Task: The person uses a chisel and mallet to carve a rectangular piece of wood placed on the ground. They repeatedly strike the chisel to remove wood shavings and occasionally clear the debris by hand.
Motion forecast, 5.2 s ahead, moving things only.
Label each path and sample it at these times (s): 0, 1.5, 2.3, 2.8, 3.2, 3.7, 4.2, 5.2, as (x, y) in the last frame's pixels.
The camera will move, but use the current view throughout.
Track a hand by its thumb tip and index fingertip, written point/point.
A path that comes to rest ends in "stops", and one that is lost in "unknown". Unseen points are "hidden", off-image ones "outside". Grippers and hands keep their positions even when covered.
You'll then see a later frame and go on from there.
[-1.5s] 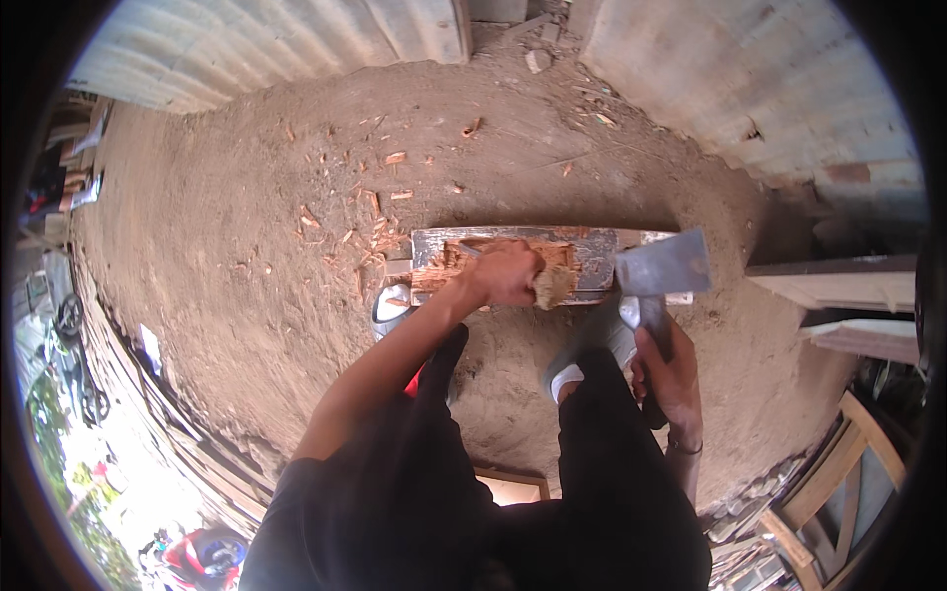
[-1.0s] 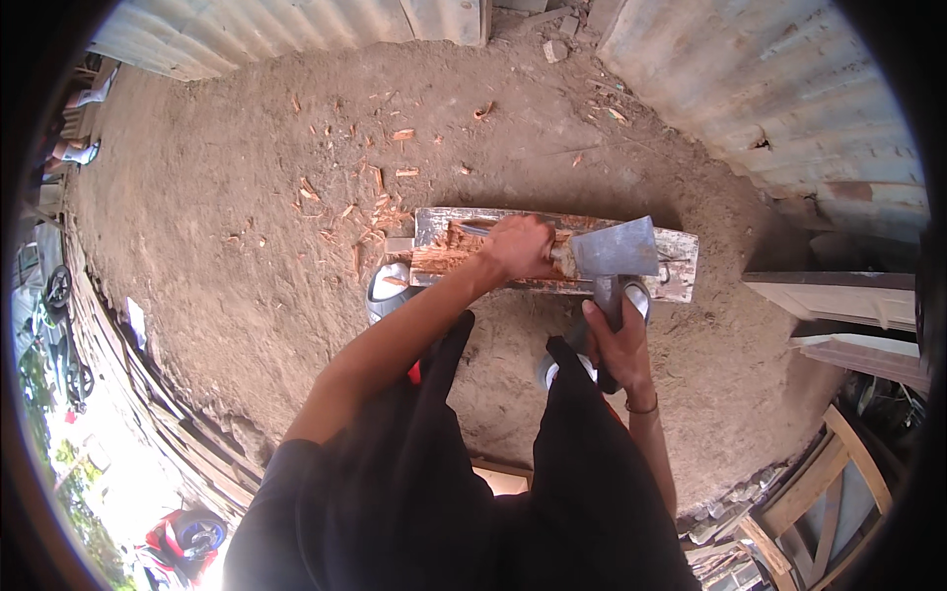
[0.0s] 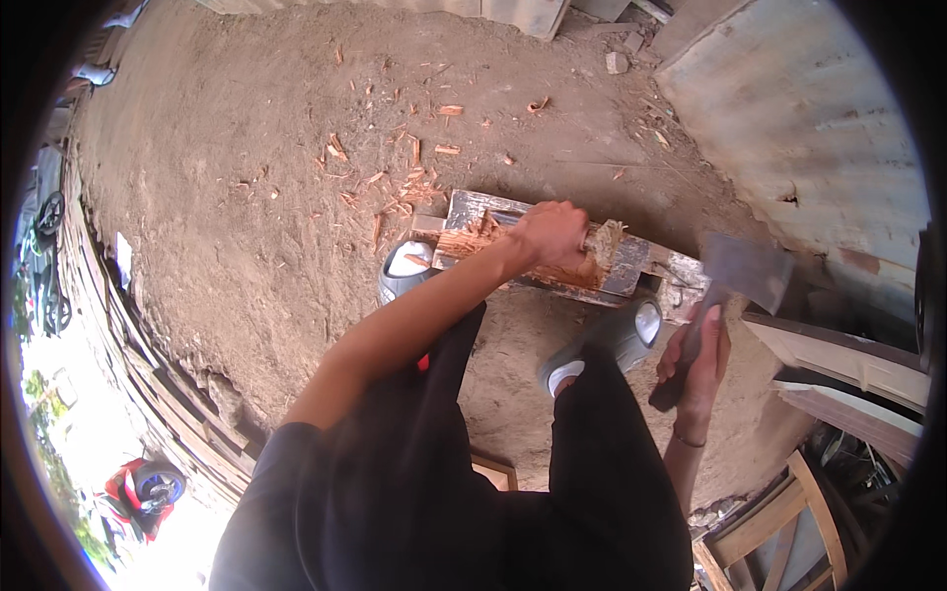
small hatchet with dark handle: (715, 298) (662, 292) (671, 319) (682, 333) (691, 338) (689, 336) (736, 354) (742, 348)
chisel with frayed wooden handle: (562, 236) (529, 237) (591, 224) (587, 240) (599, 256) (621, 267) (631, 279) (631, 285)
left hand: (576, 254)/(564, 241) (548, 241)/(540, 227) (638, 231)/(614, 219) (617, 249)/(606, 250) (620, 271)/(620, 258) (635, 287)/(645, 267) (650, 300)/(657, 288) (650, 299)/(652, 280)
right hand: (703, 305)/(675, 319) (661, 298)/(640, 317) (666, 328)/(648, 339) (678, 341)/(658, 349) (688, 346)/(668, 354) (685, 345)/(664, 353) (728, 361)/(709, 359) (727, 362)/(718, 366)

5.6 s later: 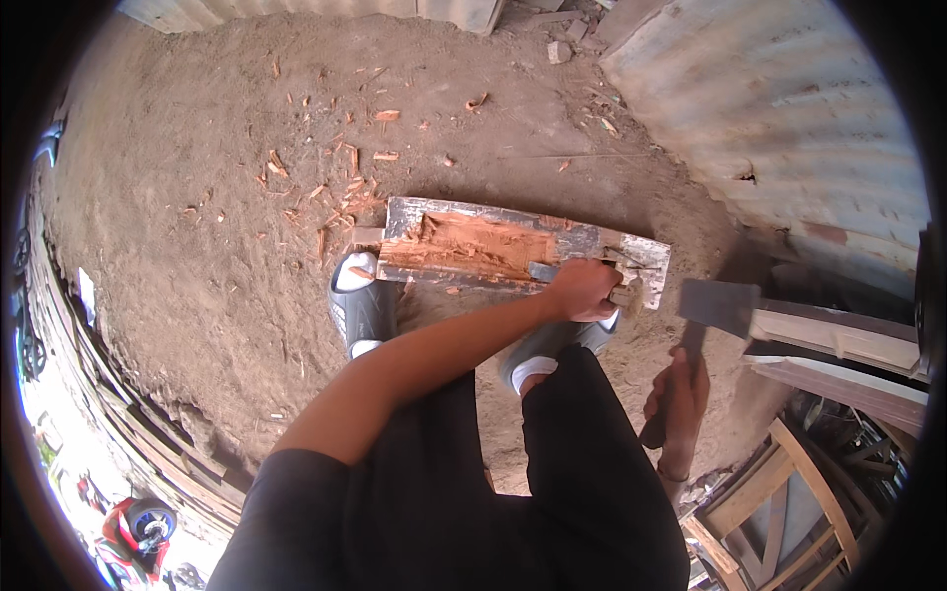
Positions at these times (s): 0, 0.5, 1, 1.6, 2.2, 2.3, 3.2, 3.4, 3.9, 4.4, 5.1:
small hatchet with dark handle: (695, 334) (659, 332) (683, 349) (658, 345) (687, 359) (646, 340) (656, 350) (658, 360) (643, 356) (699, 347) (655, 337)
chisel with frayed wooden handle: (583, 282) (582, 281) (575, 283) (569, 283) (573, 278) (564, 278) (559, 279) (575, 289) (572, 299) (577, 287) (575, 283)
left hand: (607, 305)/(605, 287) (609, 303)/(605, 284) (599, 304)/(598, 288) (595, 303)/(595, 289) (595, 300)/(594, 284) (593, 300)/(592, 284) (583, 304)/(586, 285) (594, 324)/(598, 305) (590, 330)/(595, 311) (600, 312)/(600, 295) (602, 305)/(602, 287)
right hand: (679, 346)/(669, 351) (655, 353)/(647, 360) (672, 363)/(662, 369) (653, 363)/(644, 372) (667, 364)/(652, 371) (642, 359)/(632, 369) (649, 365)/(635, 374) (654, 370)/(635, 375) (641, 369)/(623, 375) (698, 366)/(675, 367) (640, 366)/(642, 363)

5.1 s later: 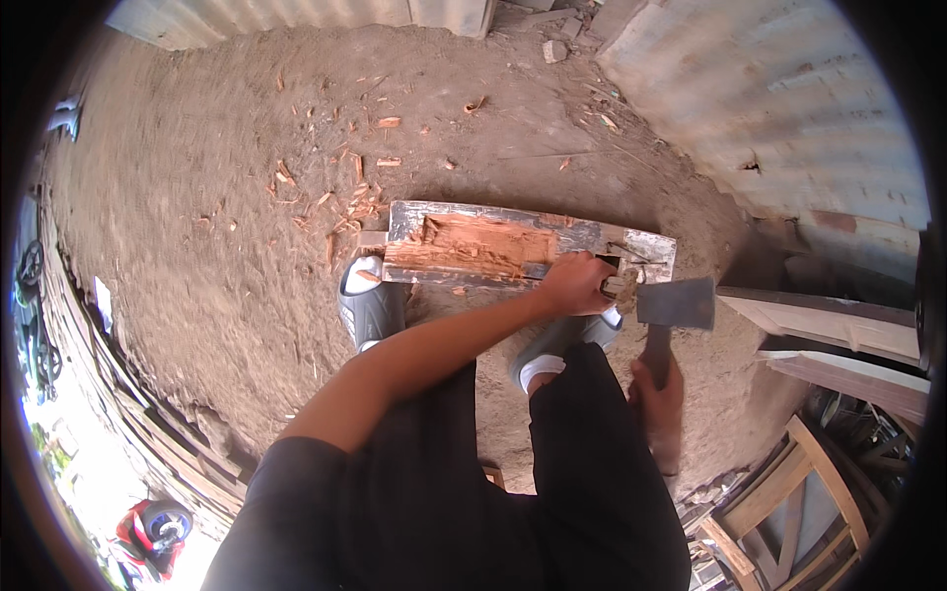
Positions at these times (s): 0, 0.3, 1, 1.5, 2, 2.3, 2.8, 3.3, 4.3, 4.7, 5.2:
small hatchet with dark handle: (660, 332) (693, 336) (717, 349) (656, 333) (667, 344) (643, 339) (708, 363) (694, 346) (717, 322) (729, 321) (700, 326)
left hand: (608, 302)/(608, 284) (606, 298)/(607, 283) (597, 295)/(598, 279) (604, 301)/(598, 285) (595, 300)/(589, 285) (590, 297)/(589, 281) (602, 320)/(603, 297) (601, 305)/(599, 286) (597, 286)/(597, 271) (605, 287)/(598, 275) (605, 306)/(607, 283)
right hand: (645, 362)/(647, 359) (675, 351)/(671, 354) (686, 356)/(672, 360) (658, 353)/(651, 362) (670, 356)/(653, 367) (652, 353)/(638, 363) (706, 375)/(685, 374) (699, 364)/(672, 365) (692, 326)/(675, 331) (723, 335)/(701, 340) (704, 344)/(681, 350)

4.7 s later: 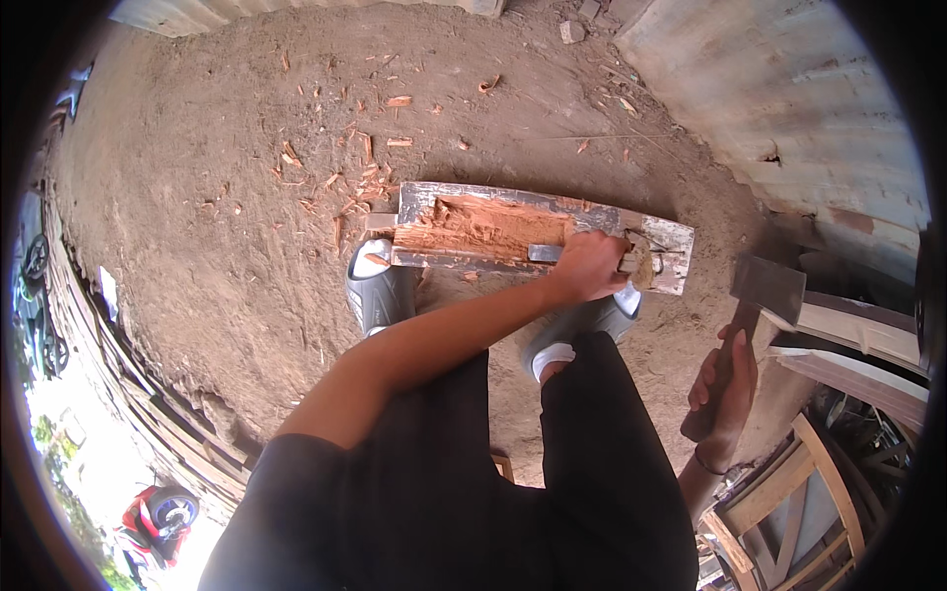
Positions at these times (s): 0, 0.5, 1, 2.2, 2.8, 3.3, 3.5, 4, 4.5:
small hatchet with dark handle: (747, 316) (718, 320) (675, 316) (713, 314) (729, 332) (708, 322) (685, 323) (738, 333) (752, 345)
chisel with frayed wooden handle: (589, 260) (591, 266) (583, 262) (578, 257) (578, 259) (575, 257) (567, 258) (568, 260) (555, 255)
left hand: (621, 275)/(614, 262) (620, 295)/(622, 271) (614, 281)/(613, 266) (608, 271)/(602, 257) (610, 278)/(604, 264) (607, 276)/(598, 263) (599, 276)/(590, 264) (600, 276)/(592, 261) (591, 271)/(582, 255)
right hand: (742, 330)/(719, 334) (722, 339)/(697, 344) (676, 335)/(664, 345) (705, 327)/(689, 335) (710, 324)/(691, 330) (693, 329)/(679, 334) (677, 341)/(667, 349) (733, 339)/(714, 343) (752, 351)/(731, 352)

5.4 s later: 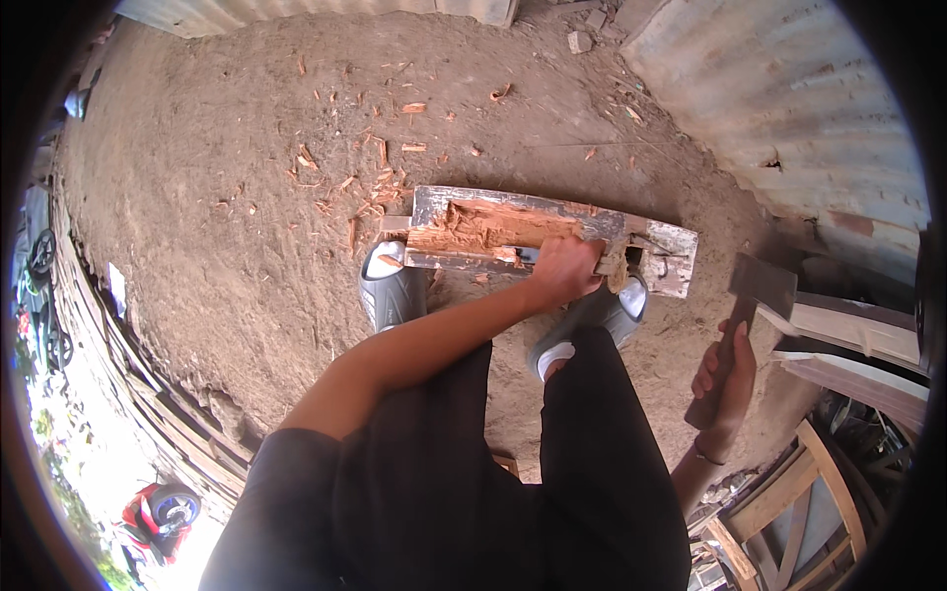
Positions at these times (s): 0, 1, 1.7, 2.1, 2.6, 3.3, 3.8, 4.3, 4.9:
small hatchet with dark handle: (744, 312) (655, 311) (719, 294) (696, 301) (678, 280) (649, 267) (672, 280) (715, 297) (720, 266)
chisel with frayed wooden handle: (568, 262) (562, 253) (567, 252) (554, 244) (573, 235) (572, 242) (572, 245) (562, 253) (545, 251)
left hand: (595, 276)/(593, 258) (597, 265)/(593, 246) (595, 263)/(593, 244) (586, 252)/(582, 229) (616, 247)/(610, 228) (580, 262)/(579, 253) (602, 266)/(595, 251) (591, 269)/(581, 255) (581, 267)/(574, 252)
right hand: (747, 324)/(724, 326) (660, 332)/(645, 335) (709, 311)/(690, 316) (687, 310)/(669, 318) (672, 301)/(652, 309) (641, 297)/(635, 306) (669, 301)/(657, 317) (717, 304)/(698, 317) (711, 284)/(690, 292)

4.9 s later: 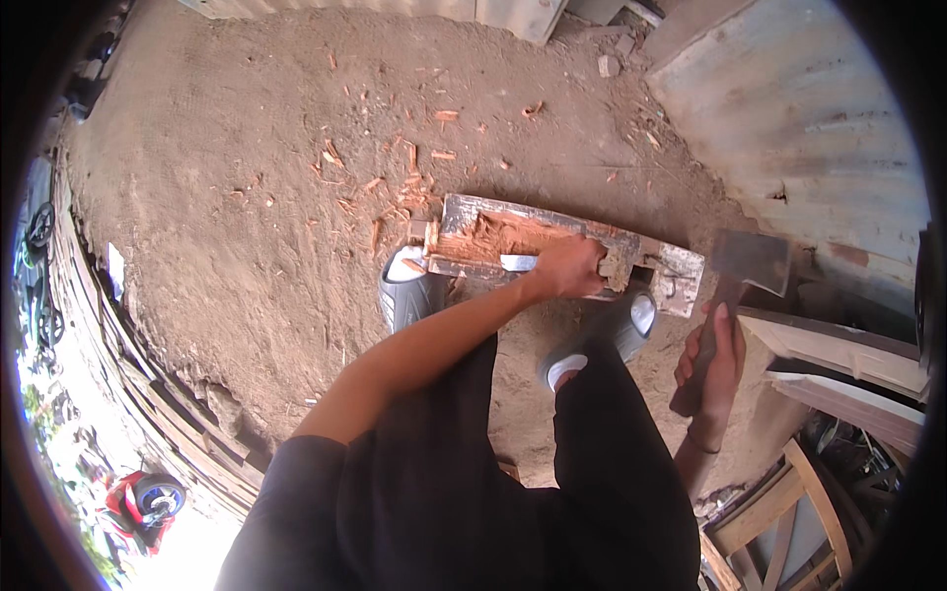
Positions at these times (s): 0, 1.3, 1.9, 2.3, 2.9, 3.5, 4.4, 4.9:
small hatchet with dark handle: (729, 291) (648, 299) (689, 341) (730, 334) (701, 326) (667, 322) (675, 308) (693, 316)
chisel with frayed wooden handle: (564, 266) (559, 269) (586, 289) (590, 286) (599, 277) (572, 279) (567, 271) (566, 272)
left hand: (597, 284)/(591, 269) (594, 287)/(585, 272) (613, 319)/(613, 302) (615, 312)/(614, 297) (623, 297)/(620, 285) (602, 300)/(598, 288) (605, 293)/(592, 275) (602, 296)/(593, 282)
right hand: (721, 307)/(700, 313) (651, 310)/(636, 326) (692, 356)/(673, 365) (734, 353)/(712, 358) (685, 337)/(673, 341) (669, 335)/(653, 348) (675, 324)/(661, 336) (698, 325)/(679, 338)

